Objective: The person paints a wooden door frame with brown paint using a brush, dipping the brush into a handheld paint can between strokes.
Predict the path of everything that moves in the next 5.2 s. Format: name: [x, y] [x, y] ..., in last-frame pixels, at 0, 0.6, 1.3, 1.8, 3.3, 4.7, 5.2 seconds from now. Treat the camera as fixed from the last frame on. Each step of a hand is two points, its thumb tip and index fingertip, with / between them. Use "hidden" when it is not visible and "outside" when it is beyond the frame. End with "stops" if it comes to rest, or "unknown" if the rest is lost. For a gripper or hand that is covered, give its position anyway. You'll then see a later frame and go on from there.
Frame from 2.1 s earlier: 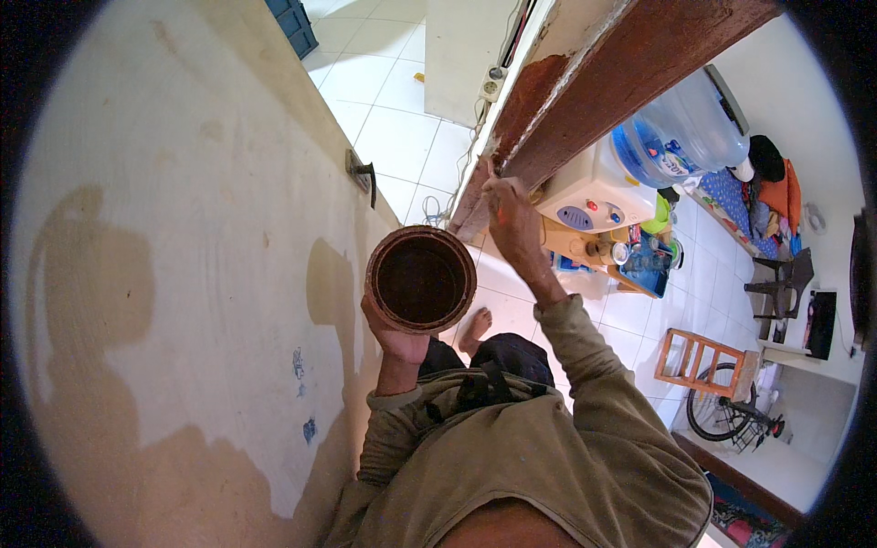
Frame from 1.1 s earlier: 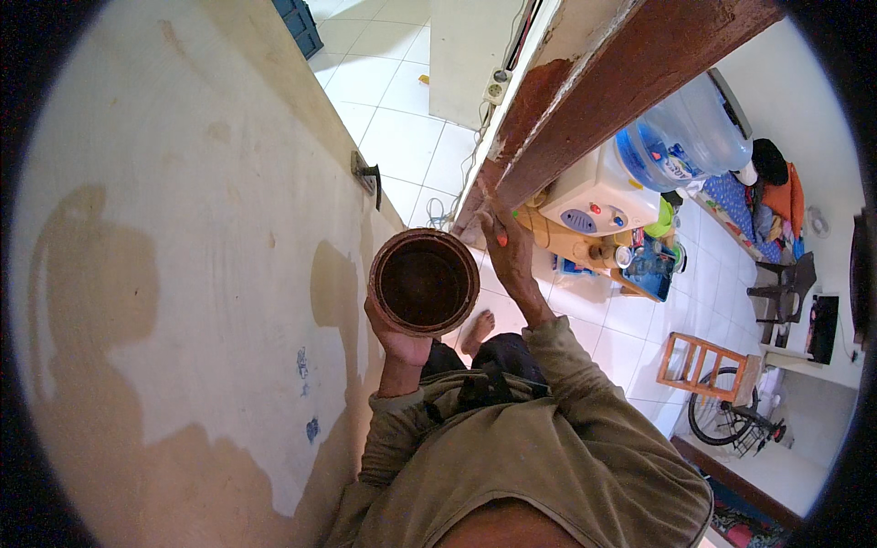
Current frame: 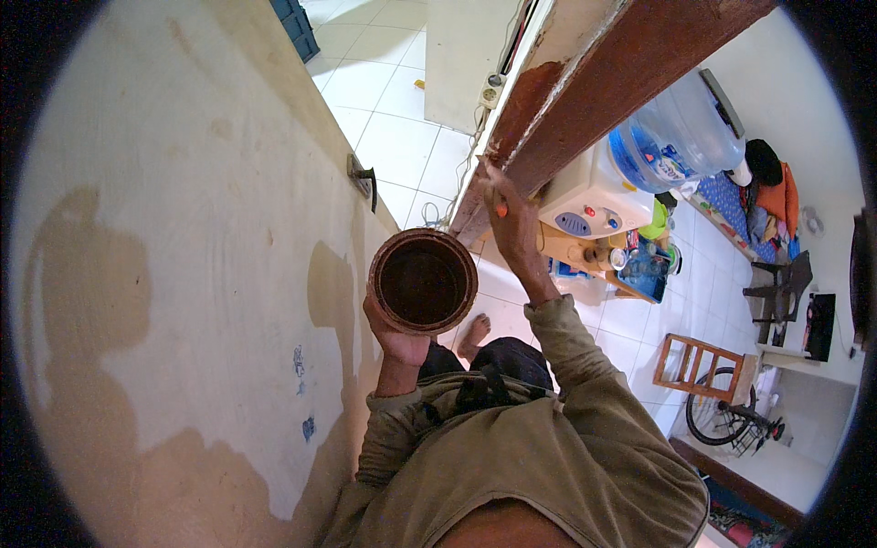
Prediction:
open can of brown paint with yellow label: [422, 282] [430, 270] [457, 269] [453, 262] [429, 269] [435, 267] [440, 268]
paintbrush with orange-tipped handle: [493, 185] [580, 227] [496, 265] [525, 234] [512, 193] [587, 142] [581, 114]
left hand: [365, 292]/[392, 260] [372, 277]/[404, 249] [393, 266]/[434, 247] [387, 265]/[424, 244] [371, 279]/[402, 253] [373, 275]/[407, 252] [377, 274]/[411, 252]
right hand: [482, 187]/[490, 162] [603, 239]/[600, 227] [483, 280]/[494, 259] [554, 210]/[547, 228] [512, 211]/[510, 187] [589, 154]/[591, 123] [584, 119]/[575, 93]

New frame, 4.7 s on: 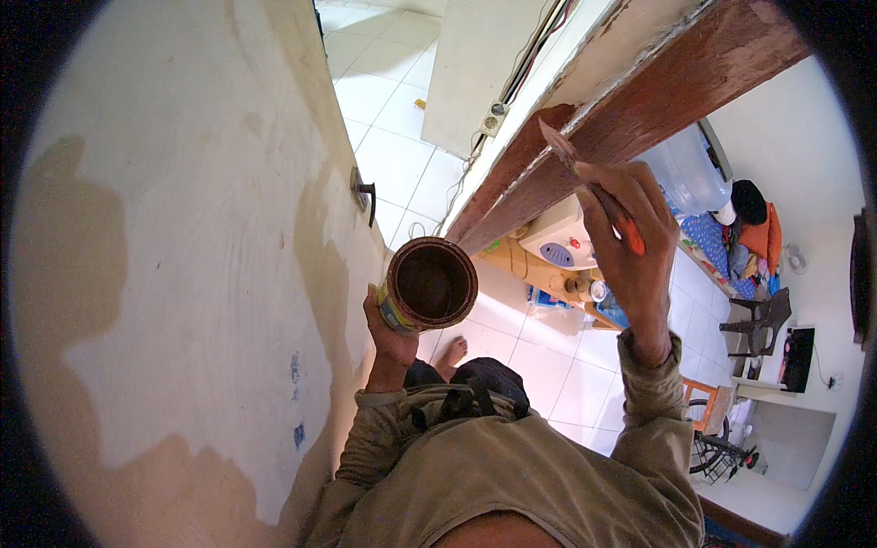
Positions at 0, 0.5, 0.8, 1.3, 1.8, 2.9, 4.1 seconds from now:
open can of brown paint with yellow label: [428, 285] [432, 286] [432, 288] [426, 287] [404, 289] [391, 294] [388, 300]
paintbrush with orange-tipped handle: [589, 181] [587, 156] [596, 161] [591, 201] [534, 255] [528, 153] [531, 149]
left hand: [367, 287]/[401, 268] [371, 287]/[406, 268] [372, 289]/[404, 269] [367, 288]/[397, 266] [354, 292]/[386, 268] [344, 303]/[367, 270] [347, 303]/[366, 271]
right hand: [589, 192]/[595, 165] [589, 160]/[584, 137] [588, 164]/[588, 135] [586, 221]/[587, 201] [551, 284]/[534, 255] [505, 172]/[496, 173] [524, 155]/[502, 138]

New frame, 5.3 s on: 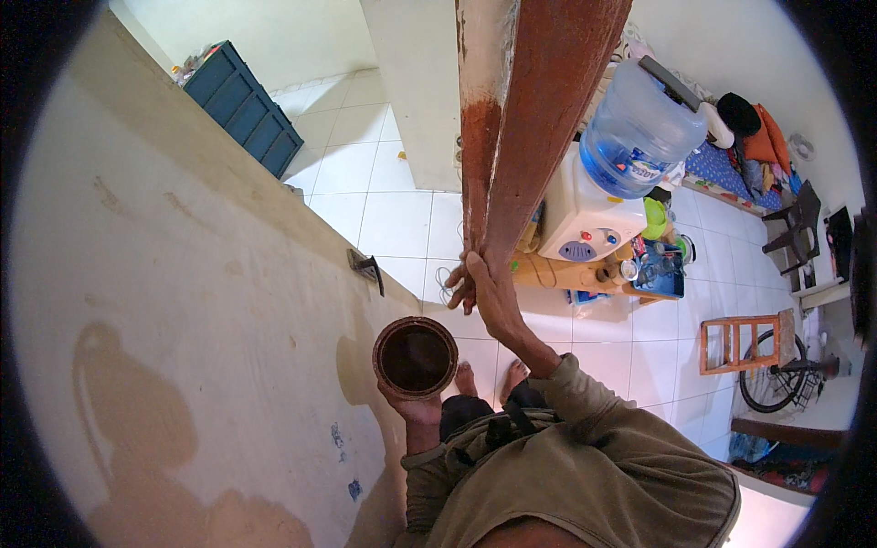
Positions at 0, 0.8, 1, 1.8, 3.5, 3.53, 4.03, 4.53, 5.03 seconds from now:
open can of brown paint with yellow label: [414, 359] [419, 366] [423, 368] hidden [438, 371] [438, 371] [438, 372] [438, 378] [446, 370]
paintbrush with orange-tipped handle: [474, 240] [470, 255] [466, 265] [510, 277] [450, 232] [450, 233] [442, 235] [439, 252] [436, 228]
right hand: [473, 251]/[462, 253] [464, 260]/[457, 265] [463, 267]/[458, 277] [507, 290]/[508, 284] [433, 233]/[435, 228] [434, 233]/[436, 228] [433, 234]/[433, 230] [427, 257]/[430, 250] [427, 223]/[425, 220]

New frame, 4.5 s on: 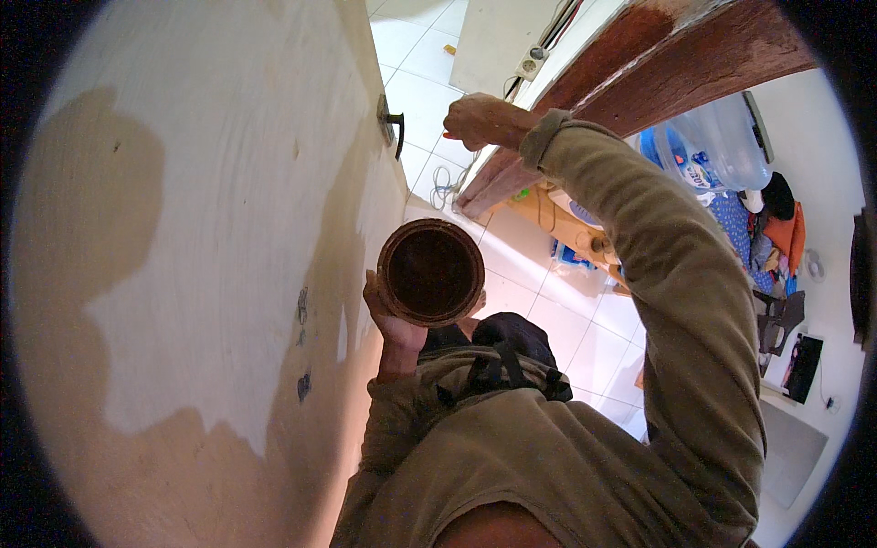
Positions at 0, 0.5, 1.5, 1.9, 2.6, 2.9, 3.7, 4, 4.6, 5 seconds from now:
open can of brown paint with yellow label: [430, 273] [443, 266] [506, 238] [503, 230] [507, 216] [528, 175] [494, 177] [491, 183] [489, 198] [486, 200]
paintbrush with orange-tipped handle: [477, 140] [498, 109] [544, 226] [578, 236] [592, 213] [614, 180] hidden hidden [747, 61] hidden
left hand: [364, 277]/[396, 246] [376, 269]/[411, 241] [440, 225]/[484, 210] [440, 220]/[481, 204] [437, 213]/[474, 197] [451, 176]/[503, 159] [417, 186]/[466, 162] [414, 191]/[458, 169] [414, 204]/[458, 183] [416, 208]/[458, 187]
right hand: [463, 139]/[469, 134] [492, 100]/[491, 96] [549, 233]/[546, 215] [591, 234]/[588, 219] [632, 212]/[615, 216] [664, 200]/[647, 193] unknown

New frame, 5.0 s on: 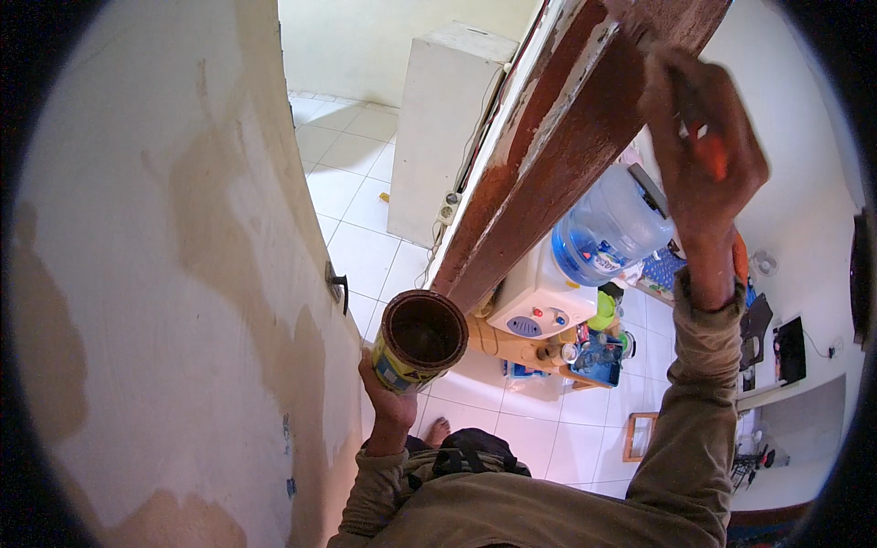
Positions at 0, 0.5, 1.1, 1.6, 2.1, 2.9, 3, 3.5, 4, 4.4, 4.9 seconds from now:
open can of brown paint with yellow label: [418, 340] [415, 344] [413, 347] [414, 347] [416, 347] [404, 362] [404, 367] [406, 369] [408, 372] stops
paintbrush with orange-tipped handle: [669, 78] [586, 131] [517, 234] [516, 242] [470, 136] [443, 171] [437, 202] [417, 232] [403, 166] [417, 214] [418, 213]
left hand: [364, 353]/[395, 332] [362, 356]/[392, 338] [358, 359]/[388, 338] [360, 359]/[389, 338] [361, 362]/[392, 341] [352, 374]/[380, 351] [351, 379]/[379, 355] unknown
right hand: [647, 87]/[653, 59] [585, 155]/[585, 133] [523, 252]/[519, 238] [514, 254]/[514, 234] [473, 131]/[506, 116] [456, 160]/[460, 154] [444, 197]/[448, 191] [400, 238]/[413, 231] [414, 175]/[421, 161] [412, 232]/[427, 220] [415, 220]/[424, 209]

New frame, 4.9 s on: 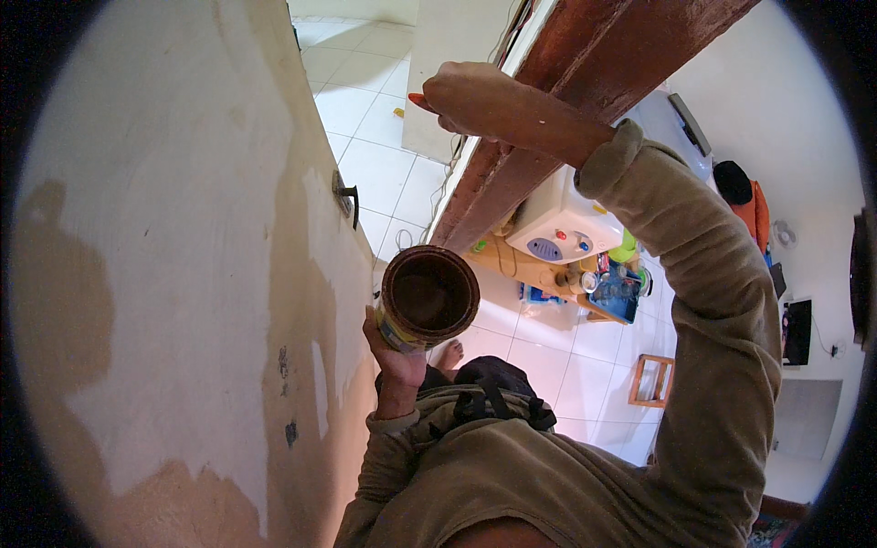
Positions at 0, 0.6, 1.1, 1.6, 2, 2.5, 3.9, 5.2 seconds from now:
paintbrush with orange-tipped handle: [441, 110] [435, 142] [429, 144] [448, 169] [434, 152] [463, 98] [472, 88] [468, 96]
right hand: [439, 117]/[449, 106] [432, 148]/[443, 142] [434, 150]/[436, 147] [441, 169]/[445, 168] [445, 149]/[432, 142] [484, 119]/[482, 80] [485, 88]/[489, 81] [443, 96]/[440, 80]

